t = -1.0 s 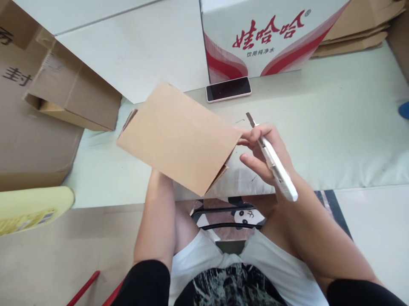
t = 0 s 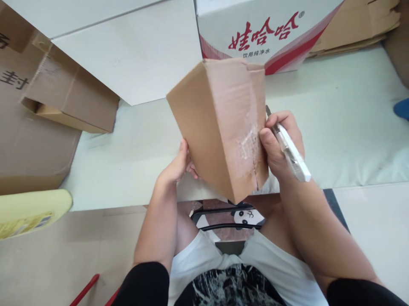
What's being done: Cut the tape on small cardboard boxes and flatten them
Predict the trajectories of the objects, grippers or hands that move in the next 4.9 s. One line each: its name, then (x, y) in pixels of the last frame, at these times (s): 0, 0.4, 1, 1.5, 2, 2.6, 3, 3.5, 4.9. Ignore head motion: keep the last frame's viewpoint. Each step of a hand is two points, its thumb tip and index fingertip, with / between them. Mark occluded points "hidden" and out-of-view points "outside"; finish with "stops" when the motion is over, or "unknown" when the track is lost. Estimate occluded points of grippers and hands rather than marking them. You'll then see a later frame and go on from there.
small brown cardboard box: (220, 126) (229, 139) (205, 150) (206, 150) (209, 150) stops
white utility knife: (289, 150) (278, 144) (262, 164) (261, 163) (263, 157) (260, 154) stops
left hand: (184, 136)/(209, 158) (197, 139)/(196, 154) (183, 146)/(189, 128) (183, 146)/(189, 127) (184, 146)/(192, 128) stops
right hand: (260, 130)/(266, 130) (242, 139)/(256, 134) (231, 166)/(240, 151) (230, 161)/(238, 149) (229, 152)/(241, 142) (225, 148)/(240, 140) (225, 146)/(241, 140) stops

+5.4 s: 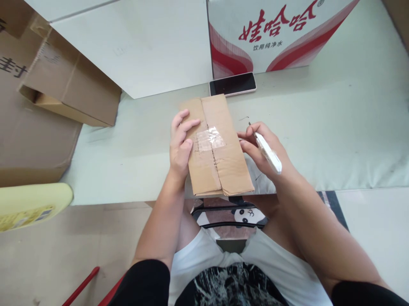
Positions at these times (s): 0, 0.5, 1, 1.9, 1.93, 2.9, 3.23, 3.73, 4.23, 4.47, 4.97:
small brown cardboard box: (217, 147) (214, 147) (209, 150) (237, 154) (236, 154) (240, 155) stops
white utility knife: (267, 150) (260, 151) (253, 152) (262, 153) (261, 153) (295, 169) (312, 177) (308, 176) (296, 173) (314, 173) (336, 146)
left hand: (191, 143)/(198, 124) (187, 144)/(195, 124) (182, 139)/(193, 127) (225, 171)/(225, 133) (225, 171)/(224, 133) (229, 173)/(236, 151) (226, 172)/(237, 152) (227, 172)/(222, 143) (226, 172)/(223, 146) (227, 173)/(223, 147) (223, 170)/(221, 142)
right hand: (235, 143)/(248, 137) (235, 146)/(244, 139) (231, 151)/(242, 141) (238, 152)/(249, 136) (238, 152)/(248, 137) unknown

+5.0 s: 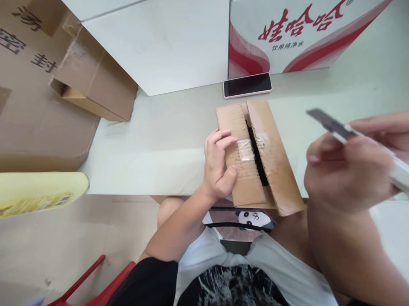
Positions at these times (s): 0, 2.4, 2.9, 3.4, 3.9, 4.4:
small brown cardboard box: (256, 157) (237, 116) (242, 119) (245, 116) stops
white utility knife: (367, 150) (306, 155) (312, 155) (306, 152) (301, 150) (306, 150)
left hand: (238, 168)/(237, 141) (225, 159)/(214, 135) (224, 161)/(218, 141) (226, 150)/(210, 147) (224, 146)/(205, 145) (224, 146)/(207, 145)
right hand: (330, 133)/(322, 141) (275, 139)/(292, 133) (282, 140)/(302, 132) unknown

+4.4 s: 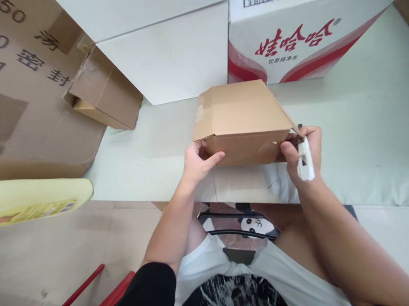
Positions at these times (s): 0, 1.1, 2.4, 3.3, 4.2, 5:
small brown cardboard box: (244, 124) (246, 124) (244, 123) (244, 123) (244, 123) (253, 121)
white utility knife: (305, 156) (314, 156) (306, 156) (305, 156) (303, 155) (319, 158)
left hand: (225, 153)/(209, 152) (227, 155)/(218, 148) (228, 155)/(219, 147) (228, 154)/(220, 147) (228, 155)/(219, 147) (228, 152)/(207, 148)
right hand: (277, 144)/(298, 139) (285, 138)/(297, 138) (278, 143)/(295, 138) stops

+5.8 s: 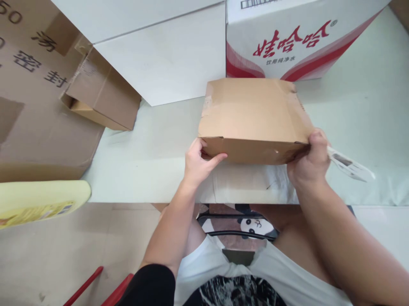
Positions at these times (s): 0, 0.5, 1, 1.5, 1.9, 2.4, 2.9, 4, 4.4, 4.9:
right hand: (312, 132)/(309, 146) (307, 134)/(311, 146) (307, 134)/(312, 147) (307, 133)/(309, 146) (305, 135)/(310, 145) (305, 134)/(309, 146) (303, 135)/(306, 145) (302, 135)/(304, 145) (303, 132)/(302, 143) (303, 134)/(300, 141)

